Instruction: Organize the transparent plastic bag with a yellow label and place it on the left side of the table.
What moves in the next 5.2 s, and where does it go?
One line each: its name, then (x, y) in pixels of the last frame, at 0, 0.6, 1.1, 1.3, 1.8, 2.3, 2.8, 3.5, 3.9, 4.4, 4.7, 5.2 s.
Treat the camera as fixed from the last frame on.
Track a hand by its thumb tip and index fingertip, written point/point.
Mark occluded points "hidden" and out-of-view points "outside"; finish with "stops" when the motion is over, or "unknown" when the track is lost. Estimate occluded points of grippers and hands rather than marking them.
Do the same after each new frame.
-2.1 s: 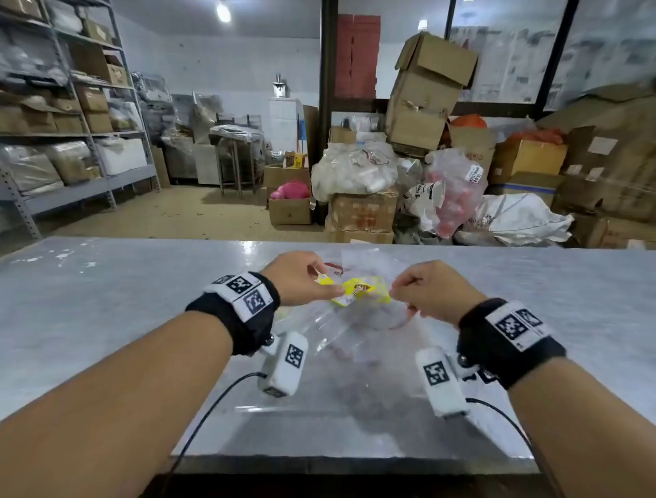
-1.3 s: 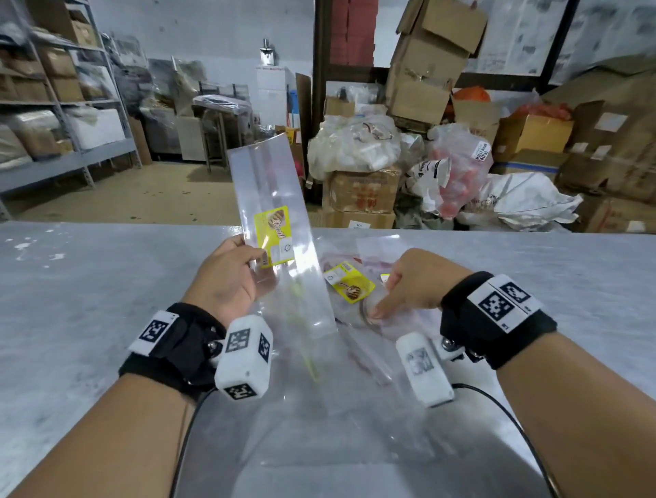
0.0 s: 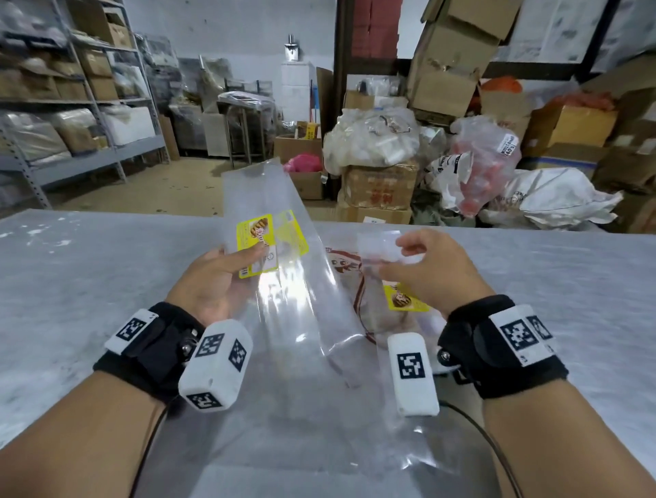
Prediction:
clear plastic bags with yellow labels: (282, 262) (286, 277) (296, 285) (268, 263) outside outside outside hidden hidden hidden hidden hidden
clear plastic bags with red print: (354, 282) (354, 282) (354, 282) (354, 282) (354, 282) hidden hidden (347, 292) (362, 289) (342, 279) (346, 278) (338, 249)
left hand: (266, 251)/(275, 247) (280, 258)/(286, 243) (297, 278)/(298, 256) (265, 229)/(274, 225) outside outside outside (307, 266)/(304, 263) (342, 242)/(335, 257) (283, 252)/(290, 239) (302, 265)/(308, 249) (307, 255)/(299, 241)
right hand: (373, 261)/(395, 241) (399, 210)/(396, 199) (326, 266)/(334, 241) (311, 260)/(303, 251) (26, 267)/(64, 250) outside outside (360, 274)/(377, 262) (371, 260)/(375, 262) (410, 241)/(409, 240) (393, 291)/(398, 284) (400, 236)/(391, 228)

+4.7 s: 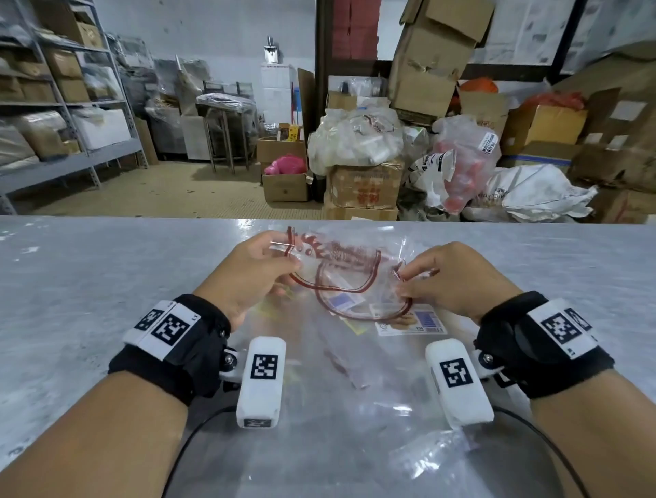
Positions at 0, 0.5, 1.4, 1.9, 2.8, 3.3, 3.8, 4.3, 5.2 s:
clear plastic bags with red print: (343, 275) (336, 243) (331, 256) (333, 251) (65, 316) (47, 337) (61, 336) stops
clear plastic bags with blue-white labels: (379, 318) (379, 318) (379, 318) (379, 318) (379, 318) (379, 318) (364, 312) (350, 305) (343, 299)
left hand: (297, 262)/(303, 245) (303, 252)/(293, 237) (289, 247)/(266, 219) (290, 245)/(296, 219) outside/(11, 276) outside (92, 264)/(90, 245) (325, 257)/(314, 248) (310, 300)/(285, 250)
right hand: (393, 286)/(398, 279) (402, 227)/(391, 220) (389, 251)/(373, 258) (391, 238)/(370, 236) (131, 324)/(146, 278) (98, 333)/(128, 306) (210, 265)/(232, 239) (383, 304)/(401, 285) (414, 219)/(418, 204)

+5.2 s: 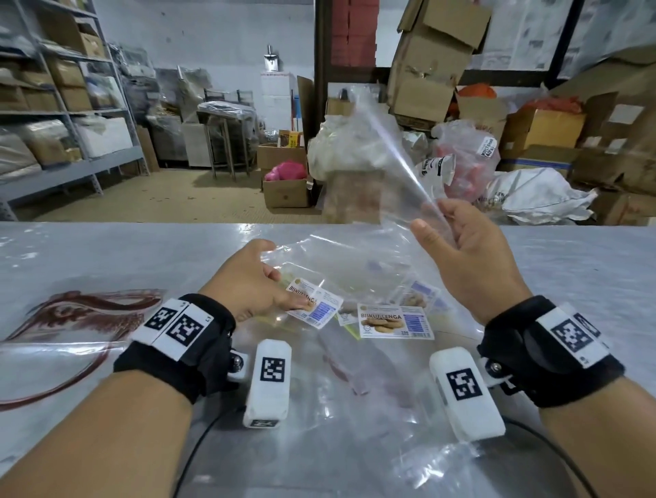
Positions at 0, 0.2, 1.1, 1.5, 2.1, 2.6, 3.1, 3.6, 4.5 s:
clear plastic bags with blue-white labels: (343, 303) (327, 281) (336, 284) (319, 270) (299, 259) (317, 265) (325, 266) (341, 281) (315, 270)
left hand: (310, 304)/(285, 254) (308, 276)/(282, 263) (290, 291)/(307, 250) (290, 263)/(293, 230) (266, 250)/(262, 224) (289, 256)/(289, 225) (293, 254)/(297, 226) (314, 273)/(310, 237) (279, 248)/(270, 214)
right hand: (413, 220)/(418, 206) (391, 258)/(380, 235) (377, 300)/(379, 266) (390, 273)/(388, 238) (451, 216)/(447, 236) (499, 181)/(470, 185) (466, 184)/(457, 166) (384, 252)/(383, 219) (496, 186)/(483, 200)

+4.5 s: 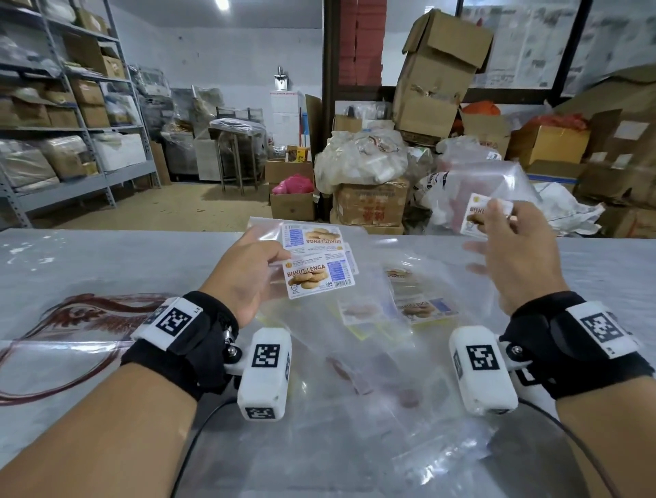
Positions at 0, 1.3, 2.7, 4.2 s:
left hand: (285, 253)/(277, 221) (281, 252)/(255, 225) (282, 248)/(286, 240) (264, 254)/(273, 253)
right hand: (496, 194)/(484, 208) (408, 289)/(413, 292) (395, 292)/(402, 267) (384, 302)/(389, 274)

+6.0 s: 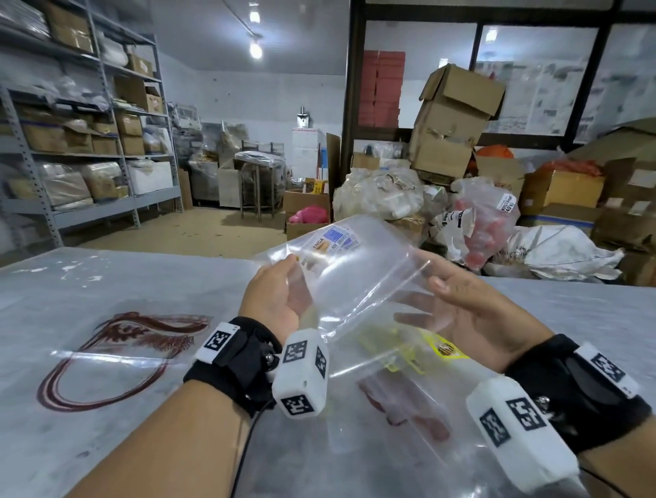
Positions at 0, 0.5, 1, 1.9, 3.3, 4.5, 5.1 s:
clear plastic bags with blue-white labels: (348, 267) (326, 247) (200, 250) (189, 286) stops
clear plastic bags with yellow labels: (425, 354) (425, 354) (425, 354) (425, 354) (415, 350) (387, 335) (359, 320)
left hand: (297, 255)/(301, 259) (294, 240)/(292, 235) (124, 229)/(122, 224) (89, 250)/(47, 241) (365, 264)/(359, 302) (361, 297)/(347, 274) (334, 294)/(333, 287)
right hand: (434, 292)/(398, 257) (373, 254)/(396, 248) (267, 249)/(269, 249) (273, 237)/(286, 240) (399, 285)/(380, 280) (425, 298)/(410, 277) (426, 330)/(433, 323)

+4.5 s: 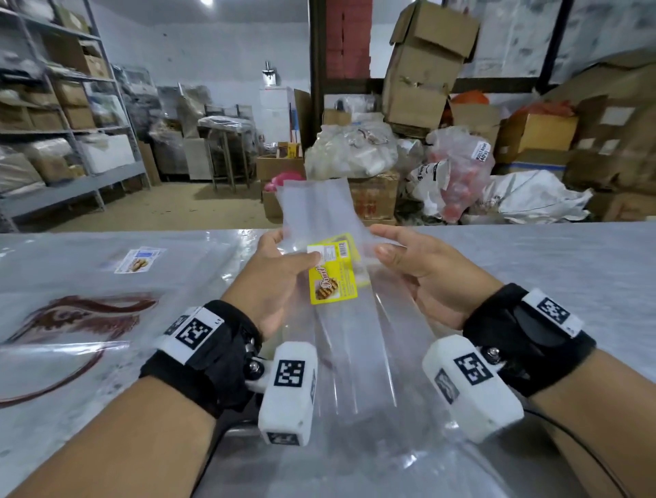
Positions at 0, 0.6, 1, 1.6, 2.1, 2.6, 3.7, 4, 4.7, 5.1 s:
clear plastic bags with yellow labels: (338, 293) (307, 277) (321, 280) (323, 286) (321, 287) (321, 288) (308, 230) (189, 228) outside outside
left hand: (316, 256)/(302, 233) (288, 256)/(285, 248) (309, 238)/(308, 243) (292, 277)/(296, 264) (292, 279)/(296, 263) (293, 279)/(299, 263) (279, 224)/(288, 202) (127, 269)/(154, 242) outside outside
right hand: (380, 250)/(369, 230) (389, 284)/(397, 276) (383, 242)/(373, 229) (383, 294)/(396, 282) (386, 286)/(398, 272) (443, 219)/(438, 216) (317, 219)/(311, 222) (191, 212)/(185, 215) outside outside

